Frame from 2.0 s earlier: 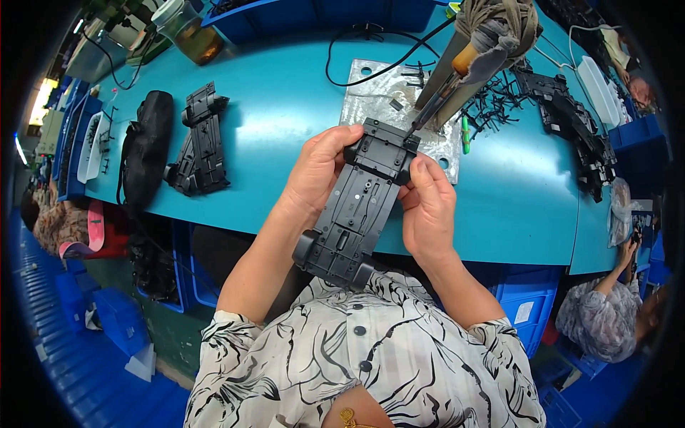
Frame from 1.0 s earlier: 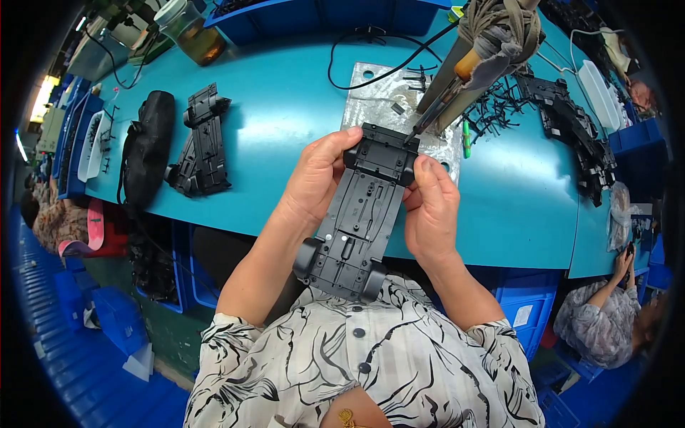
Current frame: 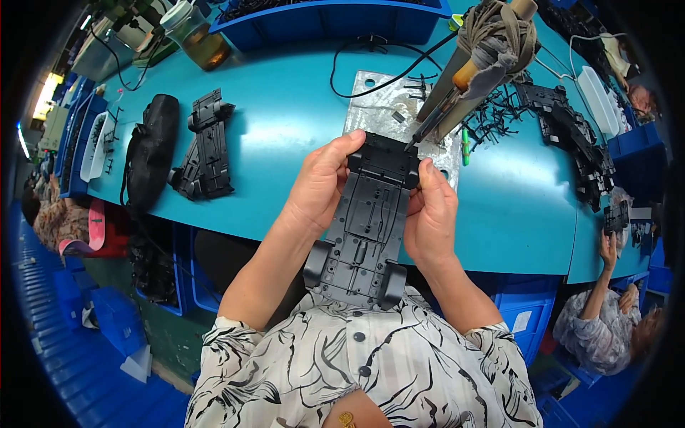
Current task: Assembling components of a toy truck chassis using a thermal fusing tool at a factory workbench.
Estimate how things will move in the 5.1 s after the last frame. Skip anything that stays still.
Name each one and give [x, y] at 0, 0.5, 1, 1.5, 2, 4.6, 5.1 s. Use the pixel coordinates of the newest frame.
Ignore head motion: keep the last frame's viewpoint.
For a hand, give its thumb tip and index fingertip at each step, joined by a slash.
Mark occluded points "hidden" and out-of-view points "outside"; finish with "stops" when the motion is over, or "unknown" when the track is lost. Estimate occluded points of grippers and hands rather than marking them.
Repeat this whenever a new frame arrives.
black plastic toy truck chassis: [367, 217] [368, 218] [367, 218] [369, 219] [347, 239] [242, 146] [242, 146]
small black plastic axle part: hidden hidden hidden hidden hidden [502, 130] [504, 166]
left hand: [357, 133]/[372, 146] [357, 133]/[373, 148] [354, 134]/[370, 147] [354, 151]/[363, 160] [356, 183]/[351, 196] [297, 215]/[302, 205] [292, 216]/[298, 204]
right hand: [427, 161]/[407, 167] [429, 164]/[409, 173] [427, 161]/[408, 169] [416, 179]/[404, 169] [388, 197]/[386, 201] [507, 132]/[510, 128] [525, 164]/[521, 166]

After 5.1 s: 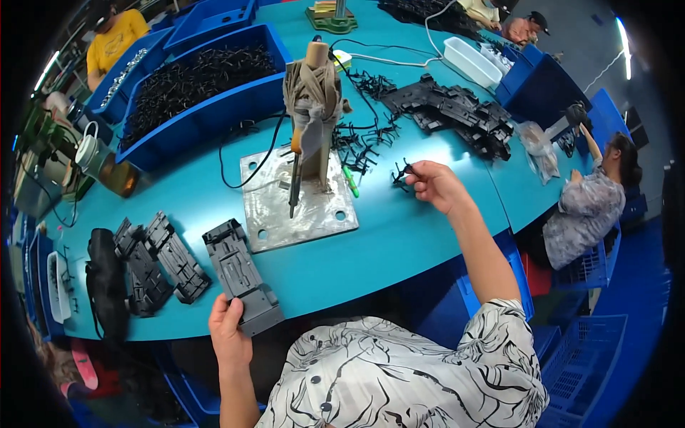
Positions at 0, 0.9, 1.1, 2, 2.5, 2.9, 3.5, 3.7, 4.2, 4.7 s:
black plastic toy truck chassis: [241, 276] [252, 272] [250, 272] [248, 269] [223, 270] [229, 271] [224, 266] [226, 258] stops
small black plastic axle part: [402, 177] [398, 210] [306, 289] [273, 297] [256, 301] [260, 317] hidden hidden hidden hidden
left hand: [238, 300]/[239, 288] [249, 295]/[255, 285] [251, 295]/[256, 286] [253, 301]/[258, 300] [231, 306]/[232, 302] [236, 318]/[236, 316] [232, 324]/[225, 308] [225, 317]/[200, 308] [223, 318]/[227, 319] [219, 311]/[219, 316]
right hand: [420, 164]/[418, 168] [407, 209]/[402, 200] [323, 287]/[309, 282] [286, 304]/[264, 305] [267, 300]/[268, 293] [260, 305]/[267, 303] [246, 310]/[238, 297] [243, 304]/[235, 288] [244, 305]/[240, 294] [238, 301]/[232, 287]

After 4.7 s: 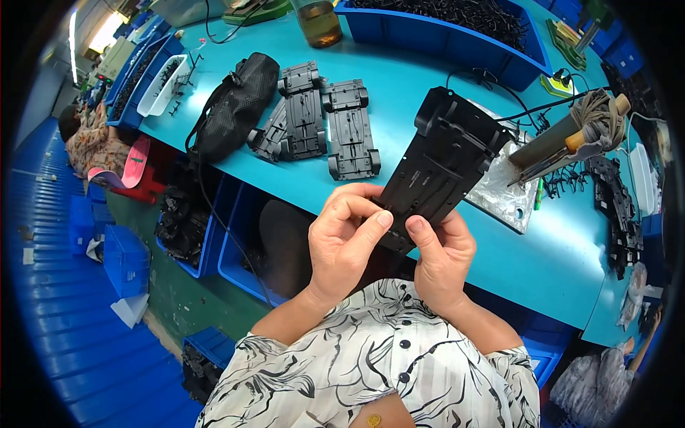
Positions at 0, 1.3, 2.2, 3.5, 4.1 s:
black plastic toy truck chassis: [437, 173] [417, 171] [420, 200] [503, 216] [512, 208]
left hand: [383, 217]/[379, 222] [379, 220]/[379, 210] [367, 218]/[377, 204] [474, 172]/[478, 184] [487, 159]/[491, 172]
right hand: [415, 223]/[418, 206] [387, 225]/[389, 207] [432, 221]/[415, 214] [495, 230]/[491, 208] [506, 221]/[498, 207]

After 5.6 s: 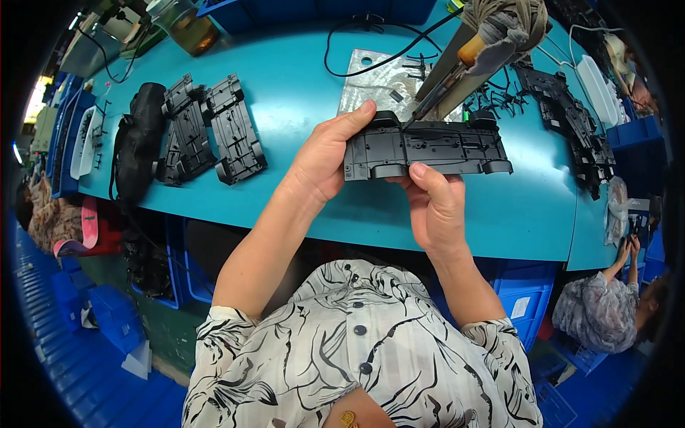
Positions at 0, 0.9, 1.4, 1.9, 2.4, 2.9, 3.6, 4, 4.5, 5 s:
black plastic toy truck chassis: [426, 149] [421, 148] [412, 144] [414, 138] stops
left hand: [370, 102]/[386, 115] [365, 101]/[381, 112] [364, 96]/[375, 110] [367, 89]/[379, 102] [365, 85]/[376, 98] [366, 84]/[378, 97] stops
right hand: [417, 167]/[410, 145] [418, 167]/[407, 146] [410, 165]/[403, 149] [415, 157]/[407, 139] [413, 153]/[403, 142] [413, 154]/[404, 141] [410, 154]/[403, 140] [409, 153]/[403, 140] [415, 151]/[404, 139] [415, 155]/[402, 141]

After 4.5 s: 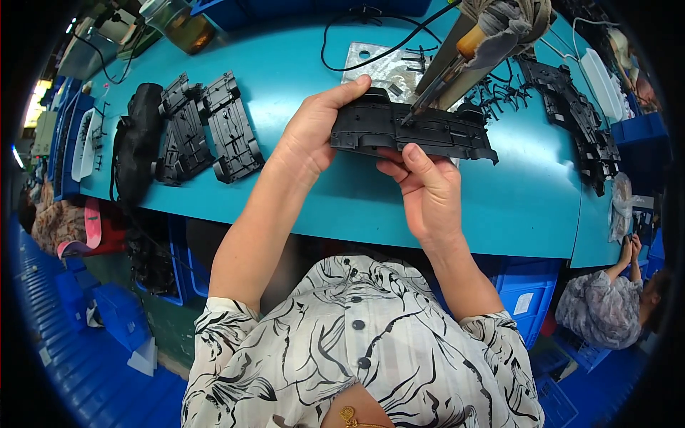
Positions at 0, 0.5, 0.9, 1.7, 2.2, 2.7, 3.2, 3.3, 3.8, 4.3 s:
left hand: [366, 76]/[376, 90] [366, 75]/[375, 90] [365, 77]/[379, 89] [371, 67]/[383, 82] [374, 66]/[387, 81] [376, 66]/[388, 80] stops

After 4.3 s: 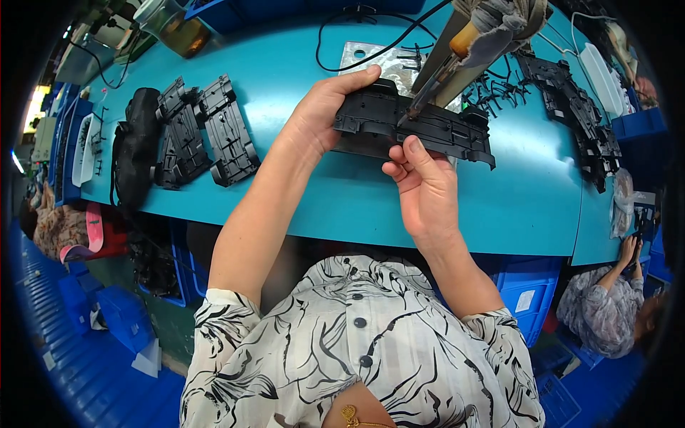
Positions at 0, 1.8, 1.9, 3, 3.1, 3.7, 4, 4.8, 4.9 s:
black plastic toy truck chassis: [413, 124] [414, 127] [414, 126] [294, 178] [288, 201] [297, 219] [316, 222] [301, 234] [308, 237]
left hand: [375, 68]/[387, 80] [374, 69]/[389, 85] [374, 70]/[390, 86] [207, 203]/[227, 182] [214, 198]/[238, 179] [264, 166]/[280, 165] [294, 180]/[308, 179] [282, 201]/[288, 187] [288, 204]/[296, 188]
right hand: [415, 139]/[408, 135] [411, 139]/[406, 134] [412, 140]/[407, 135] [279, 208]/[274, 193] [284, 208]/[273, 195] [334, 169]/[330, 150] [332, 176]/[337, 166] [335, 186]/[335, 181] [342, 191]/[341, 186]

